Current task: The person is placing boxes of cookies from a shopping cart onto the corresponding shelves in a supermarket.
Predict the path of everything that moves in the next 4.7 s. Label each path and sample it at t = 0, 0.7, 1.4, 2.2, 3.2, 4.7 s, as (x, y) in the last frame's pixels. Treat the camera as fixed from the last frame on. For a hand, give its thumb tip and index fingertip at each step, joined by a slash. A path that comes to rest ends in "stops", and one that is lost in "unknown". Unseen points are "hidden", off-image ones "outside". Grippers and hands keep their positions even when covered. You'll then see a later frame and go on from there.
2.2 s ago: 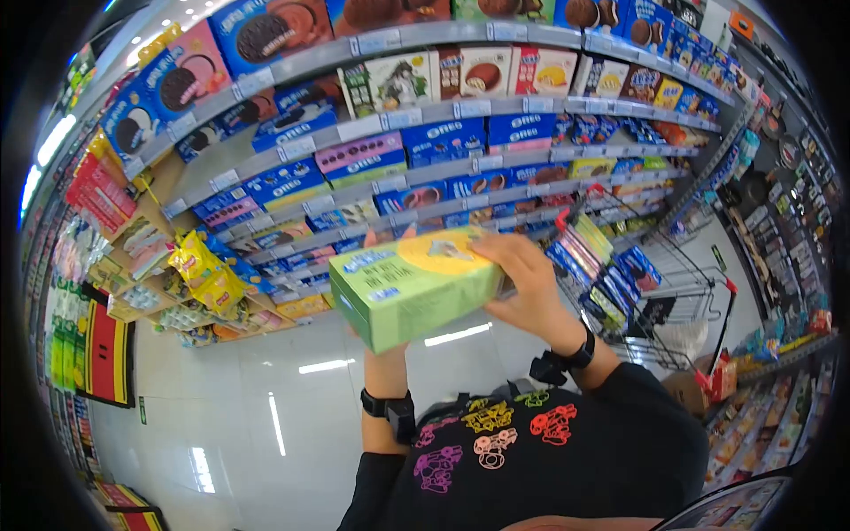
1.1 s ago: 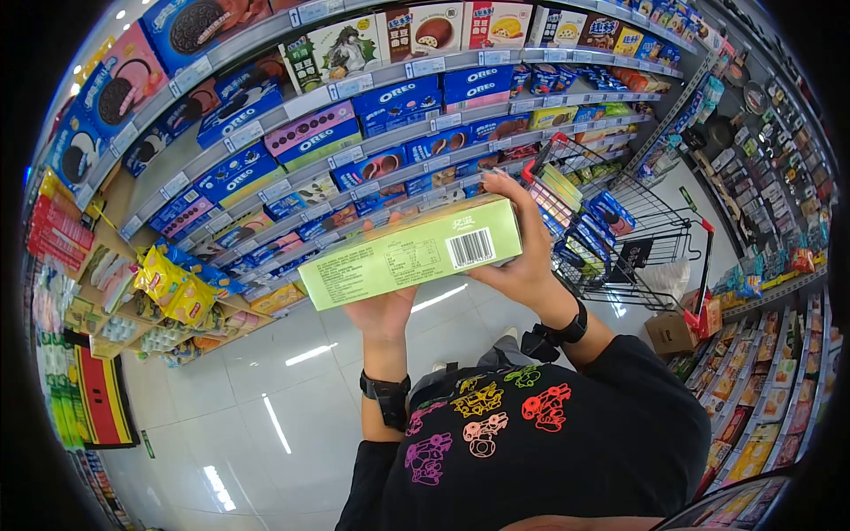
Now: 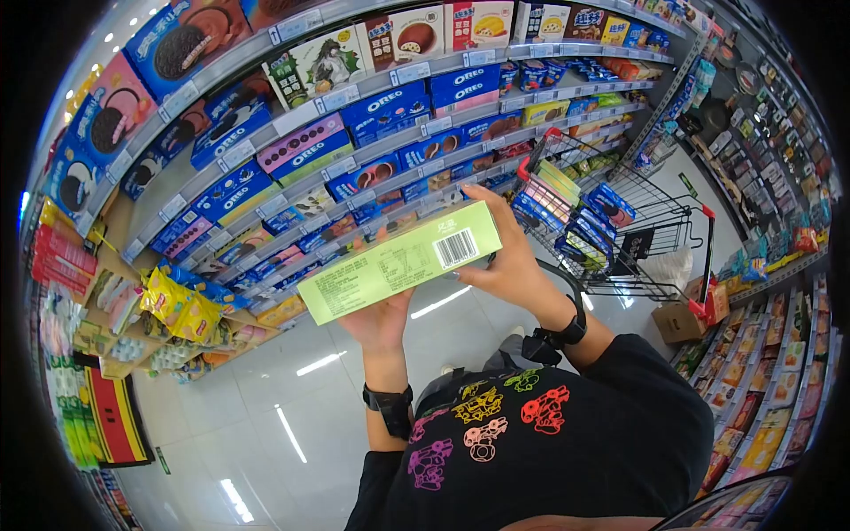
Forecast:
green and yellow cookie box: (400, 262) (415, 258) (347, 285) (236, 208) (211, 128) (221, 123)
left hand: (319, 284)/(360, 239) (336, 275)/(368, 237) (281, 312)/(290, 279) (192, 260)/(192, 249) (195, 157)/(168, 139) (188, 155)/(167, 143)
right hand: (456, 272)/(470, 191) (497, 225)/(477, 198) (416, 257)/(398, 229) (266, 187)/(272, 156) (230, 121)/(252, 91) (252, 121)/(256, 98)

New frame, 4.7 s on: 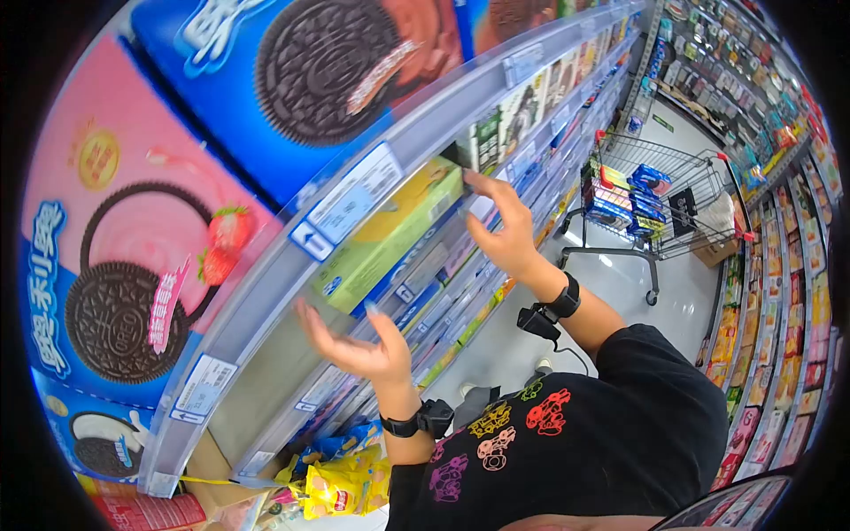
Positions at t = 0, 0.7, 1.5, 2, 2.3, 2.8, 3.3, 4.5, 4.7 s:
pink Oreo box with red ends: (611, 196) (611, 196) (611, 196) (611, 196) (611, 196) (614, 198) (614, 197) (728, 187) (735, 198)
left hand: (376, 306)/(313, 300) (619, 294)/(615, 282) (644, 201)/(644, 196) (630, 185)/(624, 183) (621, 193)/(610, 196) (599, 196)/(592, 199) (606, 192)/(600, 191) (750, 204)/(755, 188) (755, 213)/(759, 198)
right hand: (472, 214)/(476, 177) (635, 280)/(638, 280) (670, 208)/(671, 208) (658, 197)/(660, 203) (648, 200)/(646, 204) (632, 199)/(630, 210) (626, 196)/(620, 208) (706, 185)/(701, 190) (716, 203)/(714, 204)

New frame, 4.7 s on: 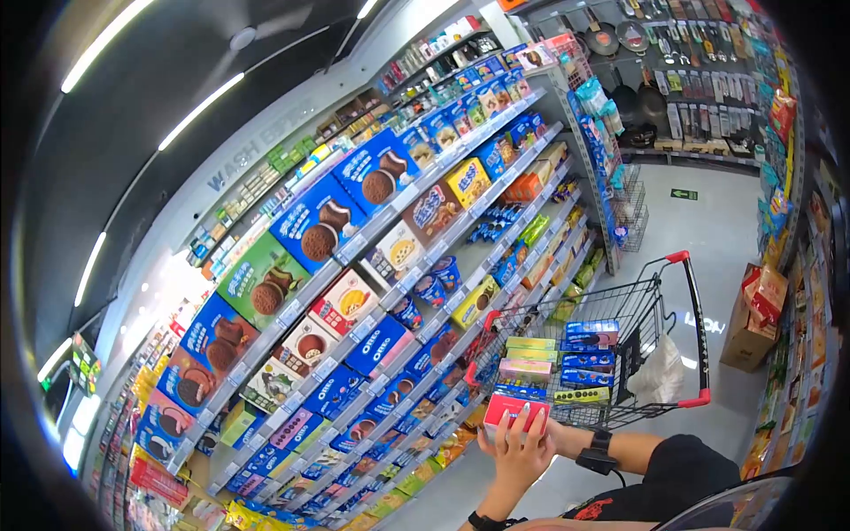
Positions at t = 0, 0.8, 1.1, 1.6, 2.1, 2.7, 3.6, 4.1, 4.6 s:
pink Oreo box with red ends: (518, 413) (540, 479) outside outside outside outside outside outside outside
left hand: (549, 436)/(544, 415) (589, 497)/(591, 493) outside unknown
right hand: (525, 410)/(504, 417) (548, 438)/(528, 454) (454, 506)/(435, 519) outside outside outside outside outside outside

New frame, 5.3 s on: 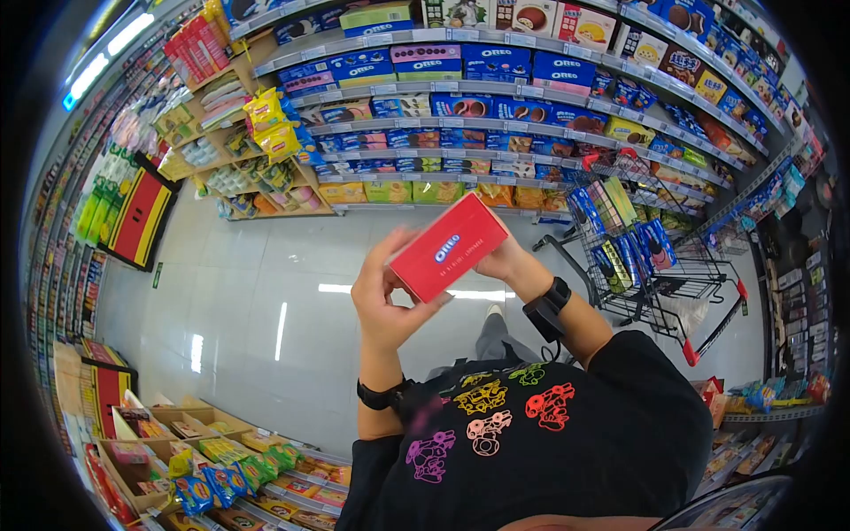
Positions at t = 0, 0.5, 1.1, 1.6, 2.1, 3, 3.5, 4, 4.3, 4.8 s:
pink Oreo box with red ends: (449, 247) (416, 220) (474, 307) (471, 303) (473, 272) (476, 161) (363, 97) (311, 88) (300, 69) (305, 48)
left hand: (443, 285)/(396, 231) (385, 270)/(351, 230) (439, 316)/(417, 241) (444, 313)/(429, 259) (460, 271)/(444, 219) (487, 111)/(469, 93) (331, 67)/(318, 63) (271, 87)/(263, 88) (271, 76)/(261, 79) (274, 53)/(272, 52)
right hand: (474, 202)/(453, 212) (462, 229)/(448, 229) (463, 249)/(436, 272) (461, 254)/(432, 271) (469, 234)/(447, 250) (471, 142)/(460, 153) (399, 98)/(393, 104) (344, 68)/(347, 65) (325, 58)/(334, 36) (324, 39)/(333, 20)

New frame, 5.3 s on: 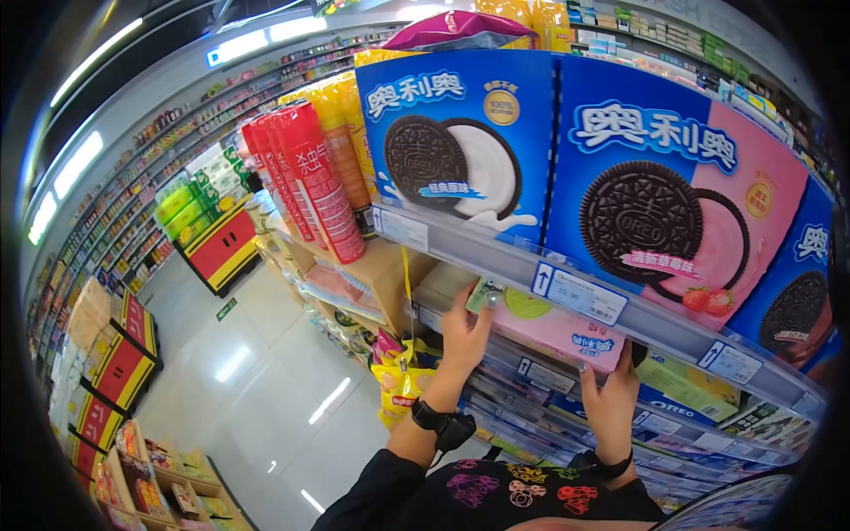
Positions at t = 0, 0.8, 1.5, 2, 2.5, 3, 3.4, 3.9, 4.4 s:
left hand: (488, 304)/(478, 282) (499, 304)/(479, 268) (504, 311)/(497, 281) (506, 315)/(498, 284) (504, 343)/(499, 310) outside outside outside outside
right hand: (588, 368)/(620, 333) (572, 351)/(610, 322) (566, 360)/(604, 326) (566, 362)/(594, 325) (537, 393)/(571, 358) outside/(638, 525) outside unknown

